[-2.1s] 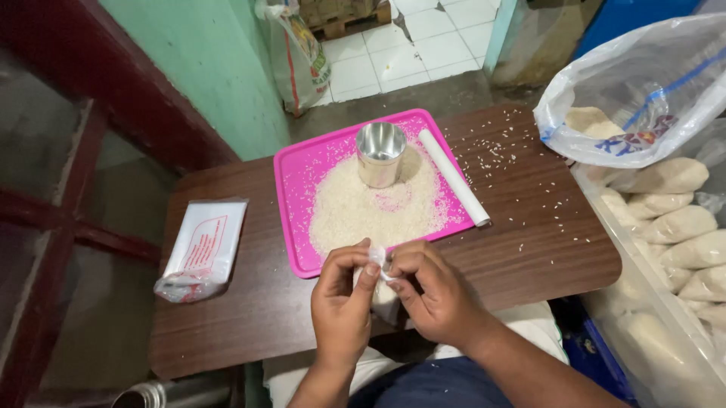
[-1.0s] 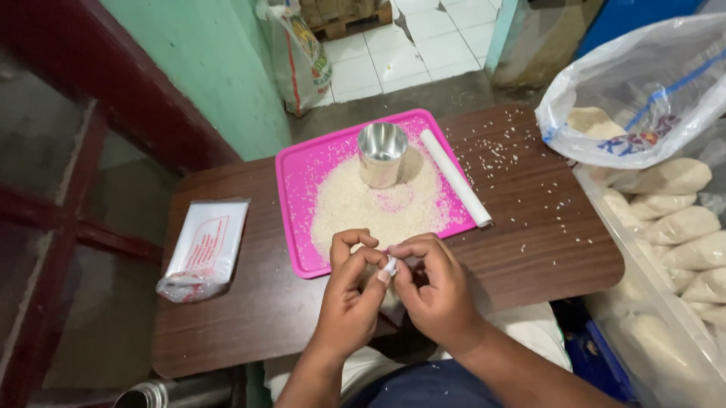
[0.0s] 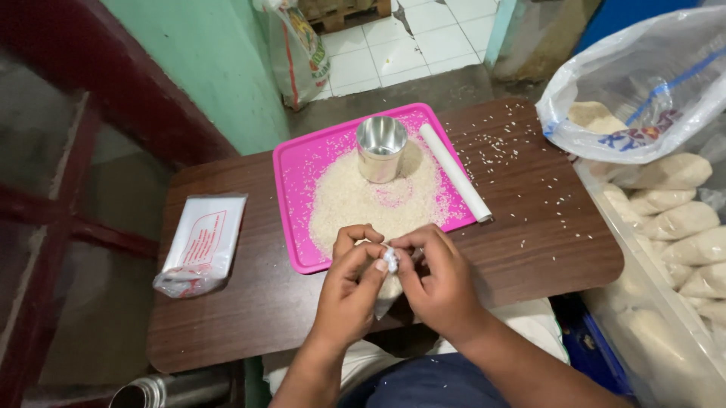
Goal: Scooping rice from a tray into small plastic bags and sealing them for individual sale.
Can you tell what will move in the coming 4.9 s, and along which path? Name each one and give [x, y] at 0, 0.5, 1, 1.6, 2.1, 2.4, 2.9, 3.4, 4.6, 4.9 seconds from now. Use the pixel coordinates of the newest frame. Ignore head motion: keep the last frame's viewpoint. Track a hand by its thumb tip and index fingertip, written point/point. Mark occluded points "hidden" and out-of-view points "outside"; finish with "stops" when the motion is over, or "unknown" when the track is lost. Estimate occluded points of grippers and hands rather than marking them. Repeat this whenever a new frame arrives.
small plastic bag of rice: [387, 288] [380, 281] [385, 276] [387, 286] [389, 296] [408, 309] [416, 304] [426, 310] [567, 270] [588, 356]
left hand: [385, 260]/[393, 263] [375, 255]/[370, 252] [372, 271]/[374, 265] [388, 276]/[376, 273] [399, 286]/[391, 286] [409, 297]/[387, 304] [422, 283]/[418, 278] [422, 280]/[427, 297] [571, 272]/[564, 214] [617, 345]/[637, 311]
right hand: [400, 253]/[396, 246] [392, 254]/[382, 247] [396, 241]/[393, 244] [401, 248]/[400, 254] [393, 277]/[420, 291] [418, 252]/[423, 279] [418, 241]/[446, 274] [409, 220]/[402, 262] [580, 306]/[607, 227] [593, 386]/[595, 320]

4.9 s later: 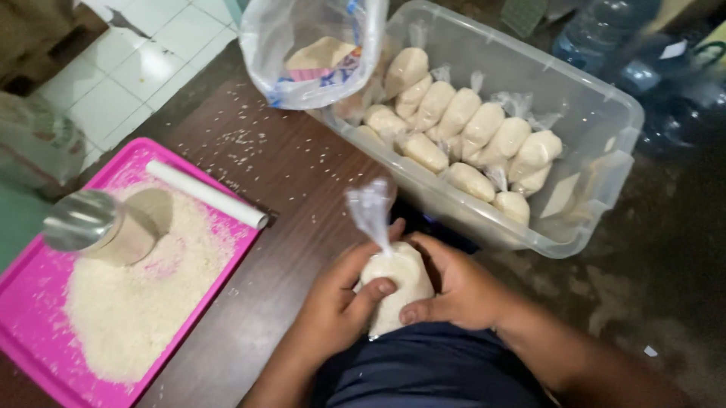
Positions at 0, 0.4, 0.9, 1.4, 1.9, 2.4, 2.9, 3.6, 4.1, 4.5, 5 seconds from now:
small plastic bag of rice: [397, 287] [492, 182] [445, 82] [428, 80] [419, 82] [415, 86] [411, 91] stops
handful of loose rice grains: [239, 145] [239, 145] [239, 145] [239, 145] [239, 145] [239, 145] [239, 145] [239, 145] [236, 164] [253, 187] [279, 220]
left hand: [390, 281]/[395, 235] [361, 256]/[360, 228] [342, 290]/[351, 277] [323, 301]/[331, 291] [319, 310]/[331, 301] [248, 338]/[256, 347] [74, 407]/[59, 387] outside/[121, 406] outside outside outside
right hand: [404, 317]/[388, 252] [513, 170]/[495, 144] [444, 64]/[450, 75] [420, 94]/[443, 55] [426, 95]/[429, 53] [386, 72]/[387, 75] [242, 142]/[238, 137] [241, 150]/[214, 99] [217, 144]/[190, 104] [220, 198]/[165, 172] [299, 266]/[253, 248]

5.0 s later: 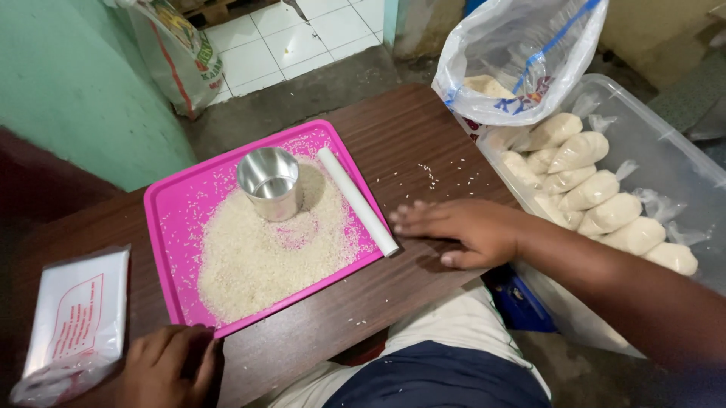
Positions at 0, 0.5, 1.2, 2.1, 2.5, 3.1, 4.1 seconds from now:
handful of loose rice grains: [420, 215] [420, 222] hidden [408, 245] [394, 280] [374, 332] [333, 363]
left hand: [214, 343]/[206, 327] [216, 342]/[207, 322] [351, 351]/[408, 332] [340, 328]/[422, 307] [344, 311]/[422, 284] [329, 316]/[397, 288] [303, 333]/[344, 315]
right hand: [436, 263]/[396, 229] [428, 199]/[412, 149] [430, 289]/[395, 233] [425, 288]/[403, 230] [406, 307]/[396, 248] [397, 352]/[379, 297] [331, 349]/[340, 280]

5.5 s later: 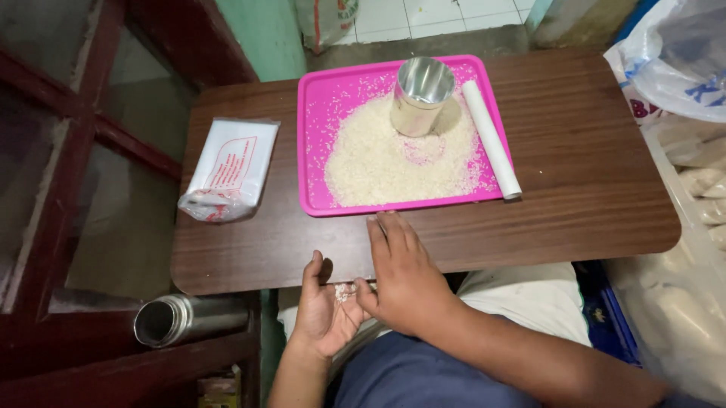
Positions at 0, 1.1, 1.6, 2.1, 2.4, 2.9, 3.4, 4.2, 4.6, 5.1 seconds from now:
handful of loose rice grains: [345, 294] [384, 288] [386, 288] [383, 288] [384, 287] [374, 289] [359, 293] [346, 295] [340, 295] [316, 299]
left hand: [320, 252]/[352, 248] [359, 246]/[403, 265] [361, 246]/[406, 263] [358, 247]/[405, 263] [358, 245]/[412, 270] [347, 247]/[400, 255] [335, 251]/[381, 267] [317, 249]/[363, 252] [309, 255]/[370, 258] [284, 259]/[344, 259]
right hand: [359, 283]/[370, 221] [543, 194]/[555, 142] [484, 257]/[488, 203] [476, 246]/[487, 191] [491, 239]/[509, 191] [416, 258]/[439, 201] [373, 264]/[395, 202] [342, 328]/[330, 262] [354, 307]/[345, 257] [324, 316]/[299, 257]

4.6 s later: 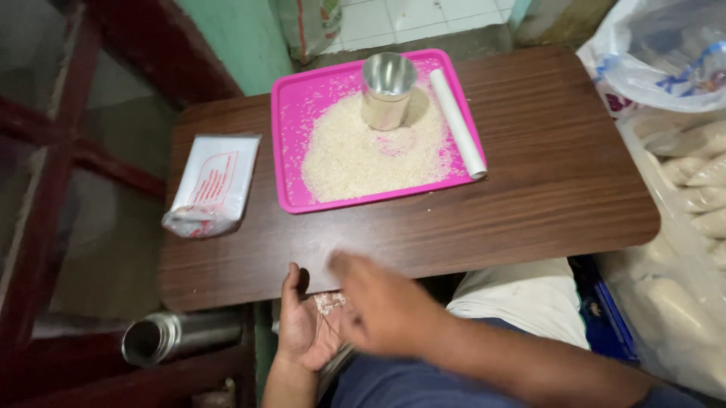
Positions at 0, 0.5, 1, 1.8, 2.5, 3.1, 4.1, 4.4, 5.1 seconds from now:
pink tray of rice: [373, 131] [373, 131] [373, 131] [373, 131] [373, 131] [373, 131] [374, 130] [377, 131] [411, 181]
steel measuring cup: [387, 90] [387, 90] [387, 90] [387, 90] [387, 90] [393, 88] [457, 148] stops
white plastic pipe: [457, 122] [457, 122] [457, 122] [457, 122] [457, 122] [461, 114] [458, 126] [468, 135] [526, 172]
handful of loose rice grains: [328, 303] [305, 308] [324, 326] hidden hidden hidden hidden hidden hidden
left hand: [295, 264]/[357, 265] [271, 269]/[332, 266] [292, 295]/[340, 303] [345, 113]/[343, 120] [328, 79]/[351, 67] [414, 120]/[378, 70] [303, 86]/[277, 99] [307, 92]/[292, 105] [336, 128]/[310, 141]
right hand: [339, 314]/[328, 265] [311, 325]/[284, 267] [434, 228]/[415, 217] [453, 192]/[465, 191] [367, 187]/[376, 125] [473, 173]/[470, 133] [468, 190]/[462, 164] [474, 199]/[468, 171] [613, 206]/[624, 165]

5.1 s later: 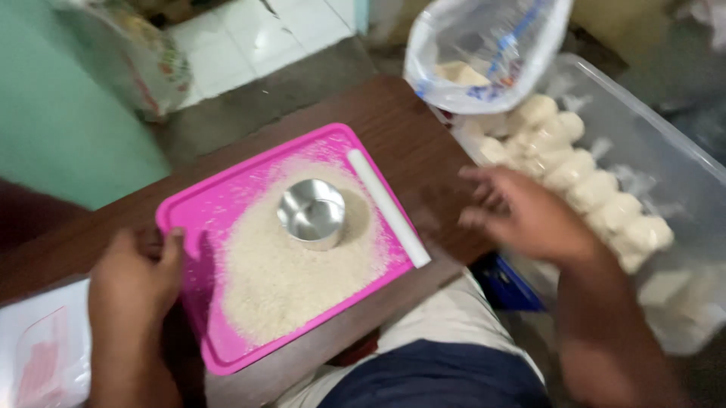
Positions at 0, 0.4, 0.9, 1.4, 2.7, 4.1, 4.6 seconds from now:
white plastic pipe: [388, 207] [388, 207] [388, 207] [388, 207] [388, 204] [401, 152] [405, 154]
left hand: [180, 231]/[158, 252] [174, 233]/[159, 241] [169, 233]/[155, 243] [164, 232]/[149, 239] [169, 230]/[156, 233] [160, 228]/[140, 244] [333, 246]/[297, 172]
right hand: [466, 219]/[463, 175] [501, 79]/[511, 67] [460, 119]/[449, 93] [493, 82]/[482, 68] [397, 239]/[415, 207] [418, 191]/[423, 159] [412, 190]/[423, 143]

